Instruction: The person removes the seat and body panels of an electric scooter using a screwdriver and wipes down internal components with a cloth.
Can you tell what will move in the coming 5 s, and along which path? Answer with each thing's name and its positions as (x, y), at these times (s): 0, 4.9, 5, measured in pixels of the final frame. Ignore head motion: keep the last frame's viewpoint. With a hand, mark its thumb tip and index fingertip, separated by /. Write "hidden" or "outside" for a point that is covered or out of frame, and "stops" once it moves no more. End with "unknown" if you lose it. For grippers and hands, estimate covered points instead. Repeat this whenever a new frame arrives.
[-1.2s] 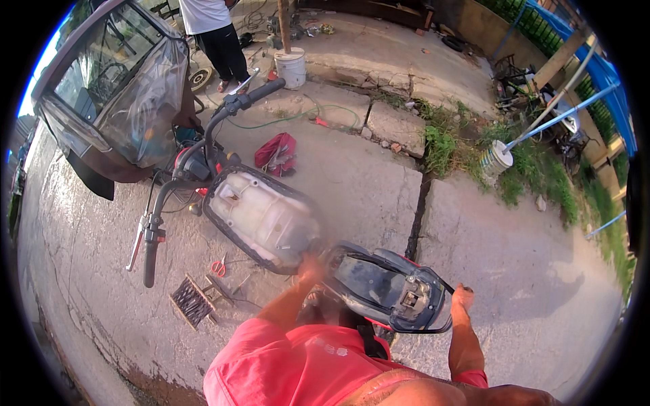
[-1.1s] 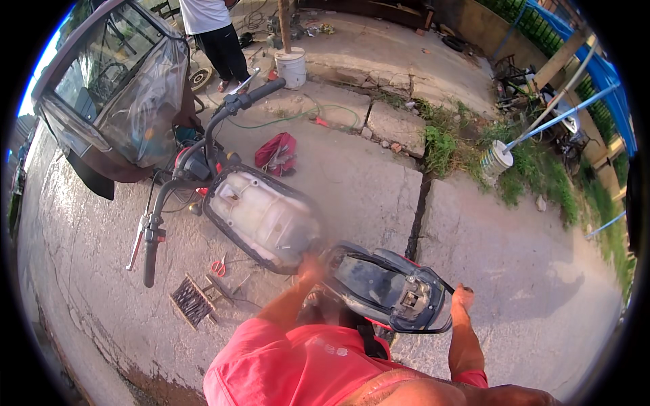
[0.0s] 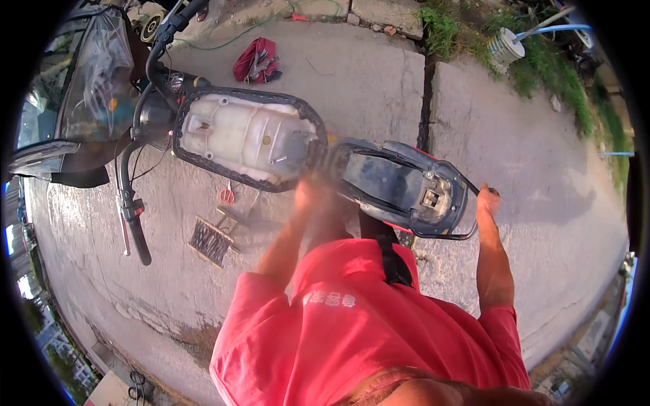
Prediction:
left hand: (322, 180)/(313, 173) (332, 167)/(331, 161) (331, 166)/(329, 161)

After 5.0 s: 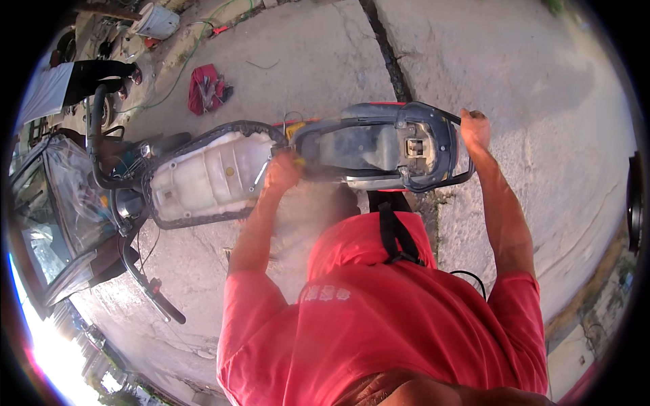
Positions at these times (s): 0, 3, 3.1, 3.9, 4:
yellow-handled screwdriver: (299, 161) (301, 146) (301, 142) (300, 146) (302, 147)
small metal pin: (474, 115) (454, 124) (427, 138) hidden hidden
left hand: (299, 162)/(296, 158) (301, 147)/(297, 142) (300, 147)/(296, 143) stops
right hand: (465, 111)/(468, 115) (448, 116)/(453, 116) (414, 132)/(419, 129) (318, 175)/(320, 177) (319, 175)/(319, 177)

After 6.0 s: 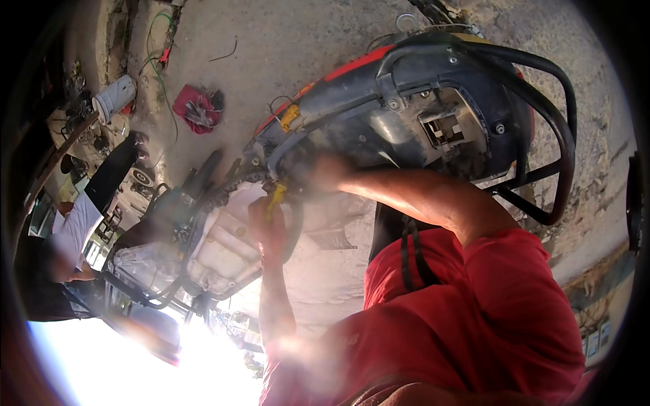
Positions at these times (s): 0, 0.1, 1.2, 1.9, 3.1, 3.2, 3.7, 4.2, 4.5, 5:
right hand: (304, 174)/(312, 165) (304, 174)/(312, 166) (322, 179)/(329, 182) stops

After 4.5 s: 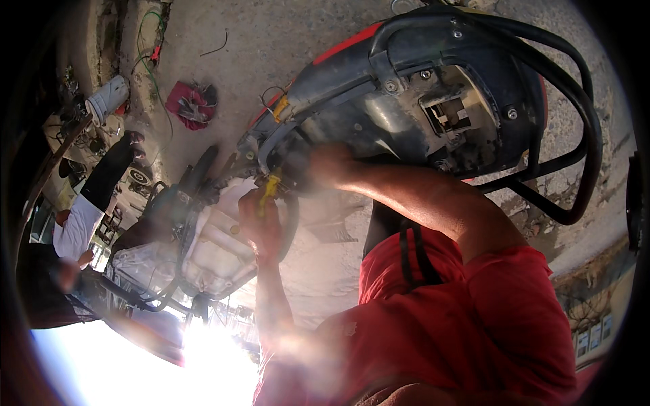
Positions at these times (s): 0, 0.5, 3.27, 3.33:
left hand: (269, 200)/(264, 190) (278, 195)/(271, 187) (279, 147)/(280, 147) (277, 148)/(274, 145)
right hand: (320, 166)/(323, 171) (320, 168)/(322, 170) (527, 32)/(526, 16) (526, 33)/(525, 15)

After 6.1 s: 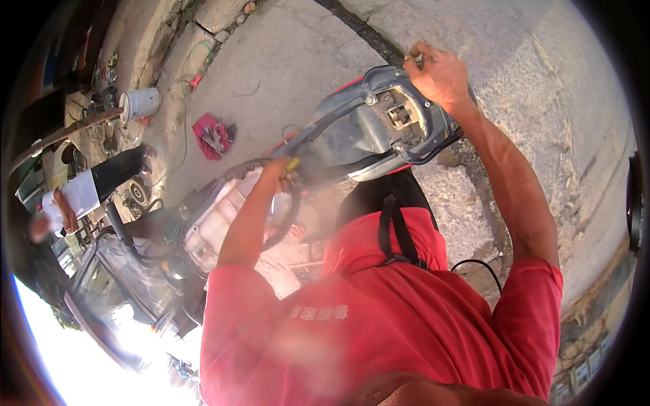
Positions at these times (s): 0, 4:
left hand: (290, 157)/(294, 162) (302, 170)/(299, 161)

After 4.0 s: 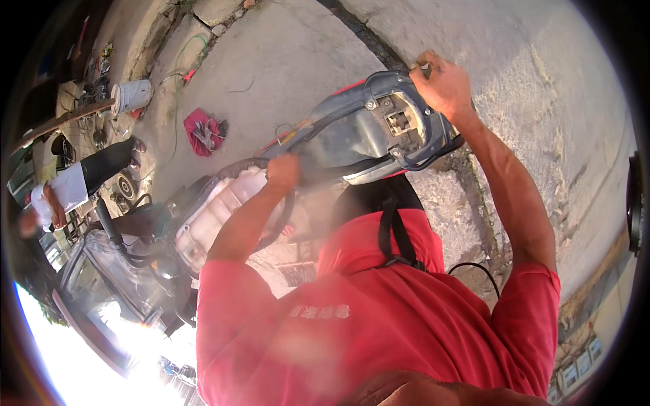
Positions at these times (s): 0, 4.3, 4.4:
small metal pin: (425, 69) (336, 184) (335, 186)
left hand: (295, 170)/(292, 161) (329, 242)/(325, 231) (334, 243)/(329, 233)
right hand: (416, 67)/(422, 66) (341, 178)/(342, 181) (341, 180)/(343, 183)

